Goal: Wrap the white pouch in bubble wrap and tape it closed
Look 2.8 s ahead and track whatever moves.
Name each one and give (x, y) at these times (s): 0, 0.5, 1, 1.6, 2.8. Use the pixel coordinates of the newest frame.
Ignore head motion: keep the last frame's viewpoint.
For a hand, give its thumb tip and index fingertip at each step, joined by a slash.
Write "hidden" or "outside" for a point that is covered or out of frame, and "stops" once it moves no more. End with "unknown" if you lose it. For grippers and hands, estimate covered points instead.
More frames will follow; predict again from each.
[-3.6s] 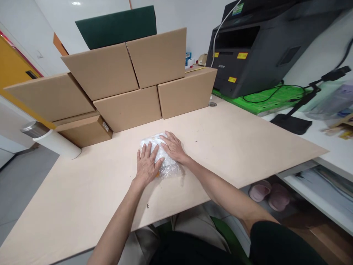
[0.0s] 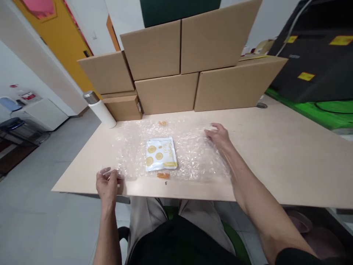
white pouch with yellow print: (161, 154) (159, 156) (130, 155) (127, 155) (151, 152)
left hand: (117, 170)/(110, 168) (144, 160)/(145, 165) (119, 160)/(122, 164) (115, 157)/(116, 160) (166, 154)/(165, 153)
right hand: (204, 129)/(209, 126) (192, 140)/(190, 139) (193, 143)/(190, 143) (193, 143)/(192, 142) (155, 145)/(161, 145)

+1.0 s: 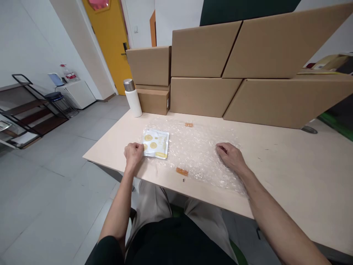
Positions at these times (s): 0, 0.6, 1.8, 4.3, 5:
white pouch with yellow print: (156, 144) (151, 142) (178, 145) (218, 144) (212, 143)
clear bubble wrap sheet with orange tape: (188, 151) (186, 151) (191, 149) (210, 156) (207, 152)
left hand: (142, 145)/(143, 150) (138, 142)/(138, 145) (191, 151)/(188, 150) (208, 143)/(206, 127) (200, 126)/(190, 123)
right hand: (218, 149)/(215, 148) (219, 149)/(216, 147) (181, 139)/(187, 142) (224, 143)/(218, 138) (220, 130)/(221, 130)

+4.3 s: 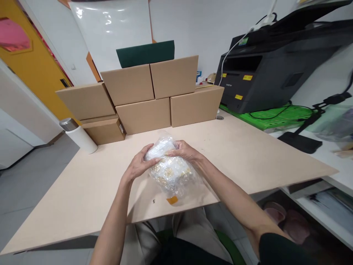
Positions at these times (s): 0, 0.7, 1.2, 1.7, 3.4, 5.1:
white pouch with yellow print: (164, 158) (165, 157) (167, 154) (166, 153) (169, 151) (147, 158)
clear bubble wrap sheet with orange tape: (170, 168) (169, 164) (171, 159) (169, 157) (172, 156) (165, 158)
left hand: (160, 159)/(156, 145) (151, 146)/(146, 144) (170, 170)/(179, 162) (175, 171)/(181, 161) (179, 152)/(177, 144) (132, 167)/(130, 164)
right hand: (167, 156)/(166, 152) (166, 143)/(170, 143) (170, 141)/(173, 142) (171, 145)/(175, 136) unknown

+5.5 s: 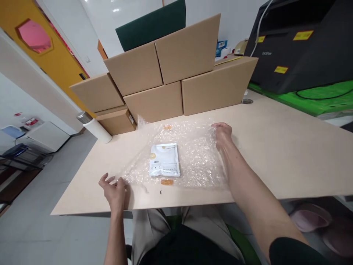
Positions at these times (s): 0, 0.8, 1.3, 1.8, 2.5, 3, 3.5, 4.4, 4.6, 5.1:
white pouch with yellow print: (164, 160) (167, 160) (144, 163) (139, 164) (142, 154) (166, 158) (165, 159) (158, 159) stops
clear bubble wrap sheet with orange tape: (174, 155) (169, 159) (169, 159) (169, 158) (171, 160) (179, 154) (176, 160) (166, 157) stops
left hand: (123, 177)/(108, 173) (144, 170)/(147, 173) (127, 170)/(130, 175) (122, 171)/(123, 174) (128, 157)/(134, 146) (183, 166)/(186, 151) (147, 160)/(143, 157) unknown
right hand: (216, 129)/(213, 126) (181, 154)/(180, 152) (180, 155)/(181, 153) (180, 155)/(181, 153) (180, 155)/(180, 154) (184, 145)/(183, 143) (175, 149)/(174, 153) (166, 155)/(162, 152) (164, 151)/(164, 146) (170, 155)/(165, 150)

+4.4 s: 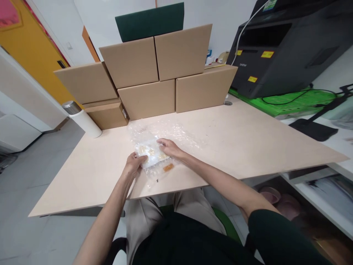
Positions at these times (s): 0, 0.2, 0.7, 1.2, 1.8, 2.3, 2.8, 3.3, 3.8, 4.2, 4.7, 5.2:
white pouch with yellow print: (152, 152) (149, 151) (150, 151) (159, 135) (174, 134) (174, 134) (172, 145) (169, 148) (169, 140) stops
clear bubble wrap sheet with orange tape: (160, 150) (157, 149) (158, 149) (165, 137) (173, 135) (175, 137) (176, 151) (172, 153) (172, 145) stops
right hand: (161, 148)/(157, 145) (160, 143)/(159, 139) (165, 148)/(160, 143) (166, 128)/(159, 143) (179, 129)/(184, 128) (173, 133)/(176, 131) (174, 142)/(170, 136) (169, 137)/(172, 130) (174, 130)/(180, 124) (175, 135)/(173, 129) (175, 138)/(174, 129) (175, 140)/(174, 131)

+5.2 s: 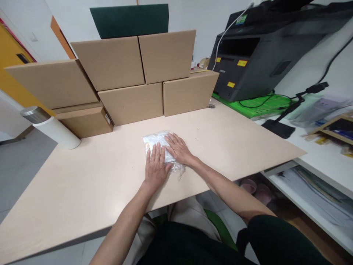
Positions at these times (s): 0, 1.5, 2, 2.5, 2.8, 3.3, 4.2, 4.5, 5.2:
left hand: (171, 163)/(164, 147) (169, 162)/(162, 145) (165, 157)/(157, 141) (169, 159)/(159, 142) (167, 156)/(158, 144) (118, 151)/(121, 164) (116, 149)/(128, 152) (118, 149)/(129, 134) (161, 157)/(148, 140)
right hand: (165, 147)/(164, 137) (166, 147)/(159, 138) (163, 151)/(162, 136) (166, 150)/(167, 133) (166, 150)/(165, 136) (185, 132)/(186, 146) stops

